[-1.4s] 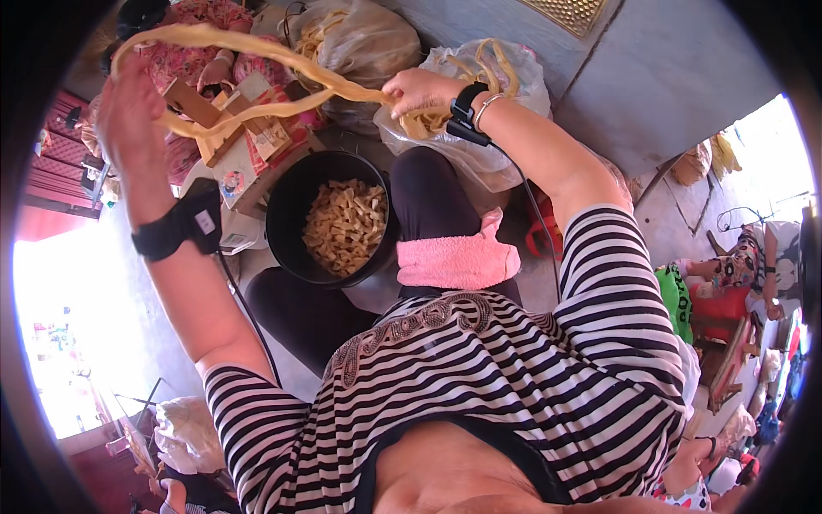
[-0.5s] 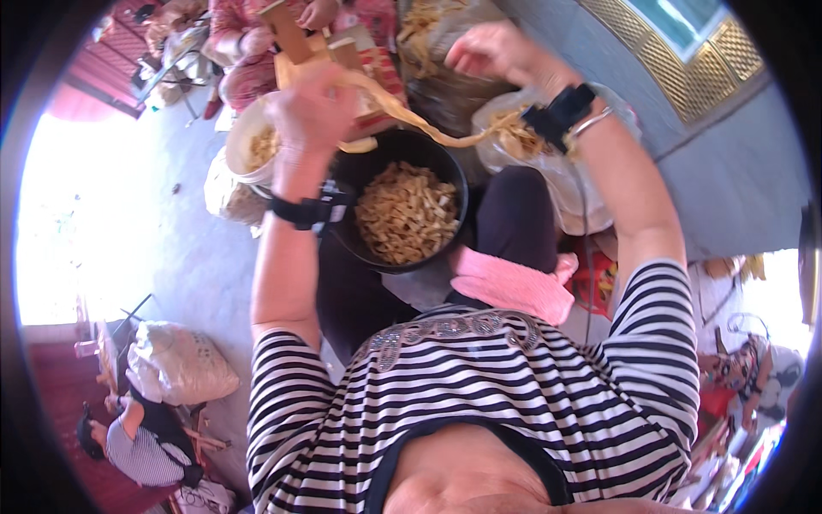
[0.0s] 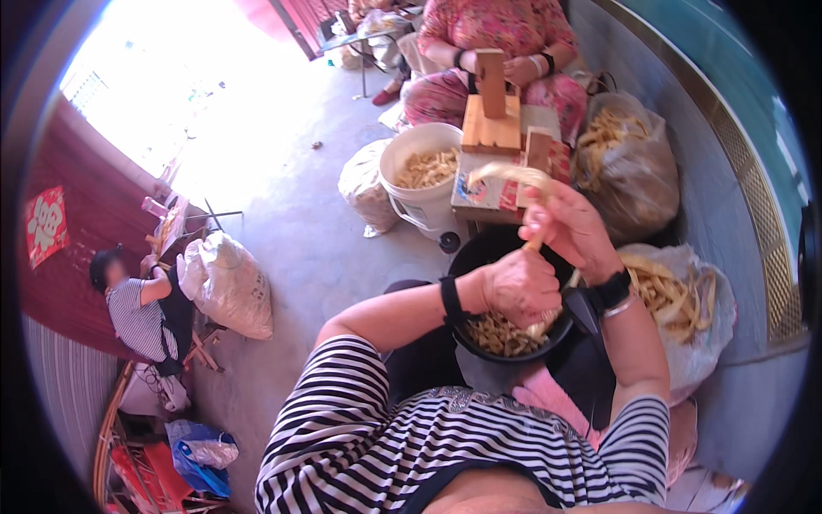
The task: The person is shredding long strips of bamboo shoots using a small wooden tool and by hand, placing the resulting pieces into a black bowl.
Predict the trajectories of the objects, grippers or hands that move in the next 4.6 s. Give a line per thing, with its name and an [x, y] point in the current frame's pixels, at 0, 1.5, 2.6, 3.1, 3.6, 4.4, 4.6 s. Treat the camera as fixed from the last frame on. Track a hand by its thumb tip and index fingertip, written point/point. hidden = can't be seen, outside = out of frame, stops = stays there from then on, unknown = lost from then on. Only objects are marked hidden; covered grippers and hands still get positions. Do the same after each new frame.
long pale yellow bamboo shoot strip: [529, 180] [508, 204] [543, 238] [547, 236] [548, 237] [565, 243] [569, 243]
left hand: [543, 309]/[537, 303] [486, 168]/[492, 167] [522, 214]/[524, 215] [533, 215]/[530, 209] [533, 212]/[527, 219] [517, 194]/[504, 213] [516, 188]/[507, 208]
right hand: [555, 199]/[530, 193] [524, 208]/[512, 219] [530, 226]/[529, 225] [547, 211]/[541, 213] [551, 201]/[541, 216] [560, 212]/[558, 217] [563, 209]/[561, 218]

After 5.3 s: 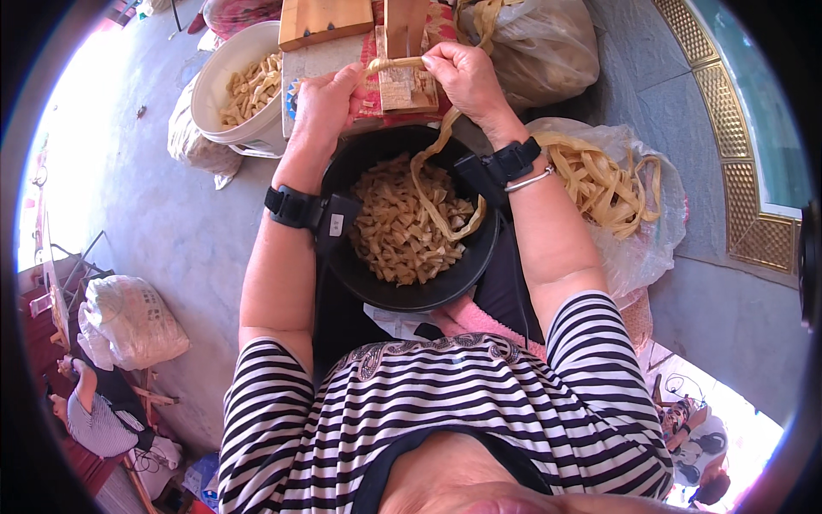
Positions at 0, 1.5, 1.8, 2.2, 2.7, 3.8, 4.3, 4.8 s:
long pale yellow bamboo shoot strip: [444, 128] [417, 191] [439, 165] [441, 194] [446, 182] [464, 166] [459, 135] [441, 170]
left hand: [358, 64]/[362, 96] [381, 101]/[393, 79] [405, 122]/[418, 86] [398, 134]/[401, 133] [391, 132]/[394, 130] [413, 144]/[404, 126] [398, 77]/[388, 75] [412, 111]/[404, 114]
right hand: [423, 60]/[426, 65] [392, 126]/[382, 120] [416, 110]/[412, 114] [422, 126]/[438, 143] [425, 139]/[414, 138] [438, 127]/[440, 135] [434, 65]/[434, 71] [413, 89]/[410, 117]

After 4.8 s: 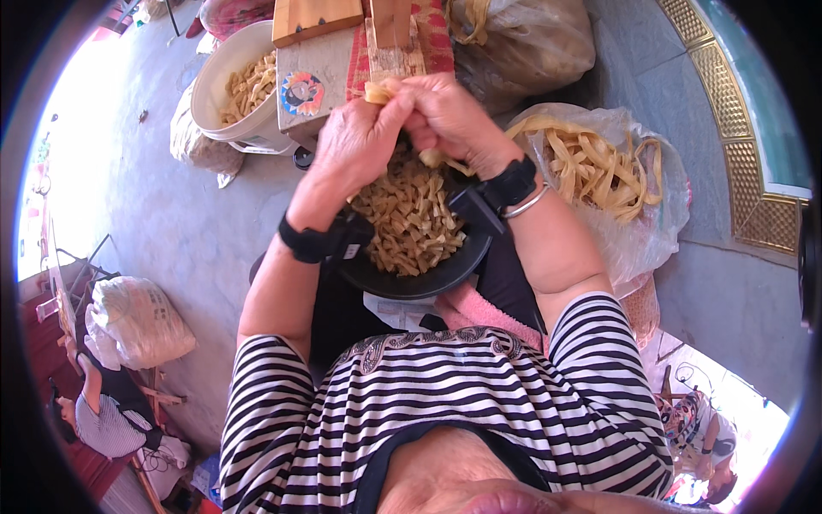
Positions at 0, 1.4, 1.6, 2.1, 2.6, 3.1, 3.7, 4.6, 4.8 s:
long pale yellow bamboo shoot strip: [434, 154] [440, 133] [450, 159] [447, 151] [471, 155] [425, 59] [429, 156] [428, 181] [445, 188]
left hand: [402, 97]/[397, 102] [381, 107]/[388, 105] [381, 101]/[379, 101] [400, 107]/[389, 121] [408, 138]/[395, 142] [383, 64]/[376, 60] [360, 64]/[393, 73] [393, 107]/[395, 97] [393, 120]/[394, 117]
right hand: [404, 76]/[402, 103] [404, 115]/[406, 118] [416, 106]/[408, 108] [416, 103]/[406, 99] [425, 119]/[429, 126] [420, 53]/[423, 58] [391, 84]/[386, 117] [411, 88]/[410, 121] [412, 106]/[419, 133]

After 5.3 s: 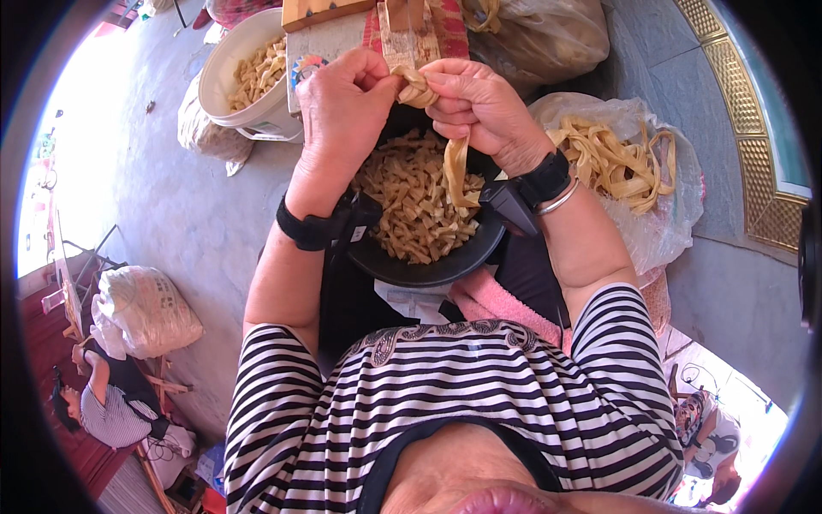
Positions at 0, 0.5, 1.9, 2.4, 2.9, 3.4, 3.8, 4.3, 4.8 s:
long pale yellow bamboo shoot strip: [455, 154] [457, 140] [465, 152] [464, 151] [464, 117] [463, 112] [431, 153] [393, 107] [439, 114]
left hand: [390, 84]/[386, 77] [376, 73]/[369, 91] [412, 89]/[390, 108] [393, 85]/[391, 105] [393, 53]/[386, 45] [396, 53]/[385, 47] [398, 61]/[411, 70] [342, 47]/[353, 35] [408, 89]/[410, 83]
right hand: [429, 76]/[425, 84] [446, 72]/[432, 79] [440, 94]/[443, 102] [449, 94]/[450, 107] [440, 42]/[447, 51] [429, 41]/[436, 45] [399, 58]/[399, 87] [389, 75]/[372, 92] [427, 73]/[427, 95]

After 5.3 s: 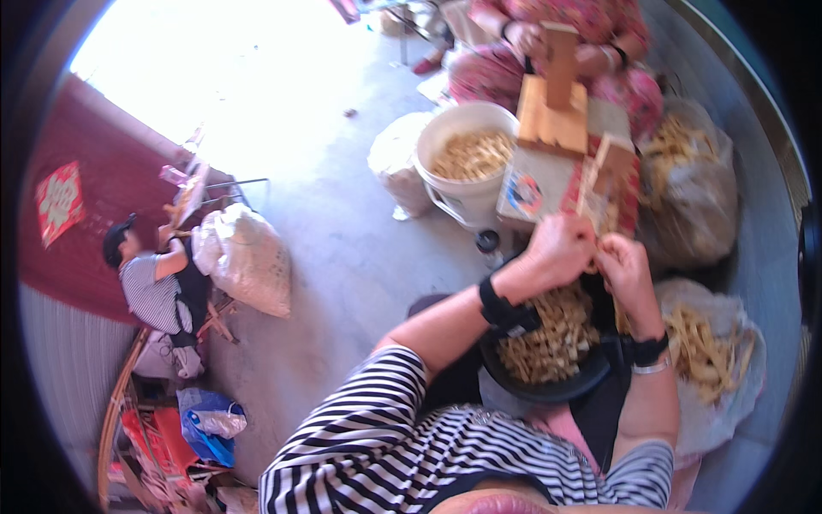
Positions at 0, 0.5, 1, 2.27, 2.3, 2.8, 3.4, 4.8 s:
long pale yellow bamboo shoot strip: [606, 263] [614, 295] [634, 301] [607, 289] [602, 296] [566, 250] [608, 279] [618, 297]
left hand: [586, 243]/[585, 243] [595, 254]/[582, 246] [583, 235]/[565, 251] [595, 237]/[584, 236] [597, 231]/[590, 235] [515, 155]/[533, 178] [599, 236]/[607, 224] [590, 249]/[581, 248]
right hand: [594, 254]/[593, 250] [609, 241]/[603, 240] [625, 250]/[622, 257] [603, 216]/[594, 233] [601, 218]/[590, 234] [564, 244]/[558, 259] [589, 244]/[589, 241] [609, 245]/[602, 243]

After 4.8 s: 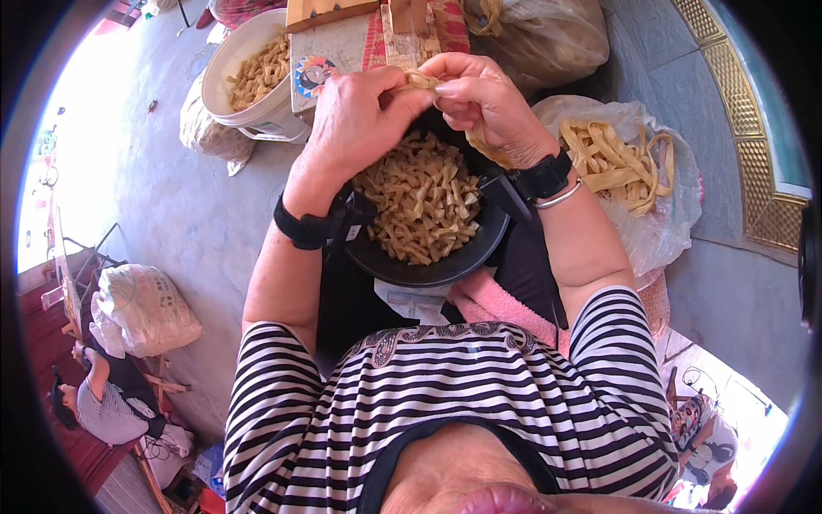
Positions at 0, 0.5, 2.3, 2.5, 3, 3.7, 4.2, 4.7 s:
long pale yellow bamboo shoot strip: [478, 136] [503, 133] [367, 97] [420, 164] [451, 120] [451, 111] [462, 126] [483, 133]
left hand: [413, 95]/[403, 99] [393, 93]/[390, 91] [281, 61]/[287, 69] [401, 72]/[410, 42] [415, 94]/[418, 85] [404, 83]/[404, 80] [409, 85]/[398, 105] [413, 101]/[405, 102]
right hand: [436, 79]/[425, 81] [456, 82]/[455, 91] [382, 89]/[349, 110] [400, 94]/[390, 74] [443, 76]/[447, 99] [451, 89]/[437, 78] [434, 80]/[423, 82] [450, 87]/[453, 99]

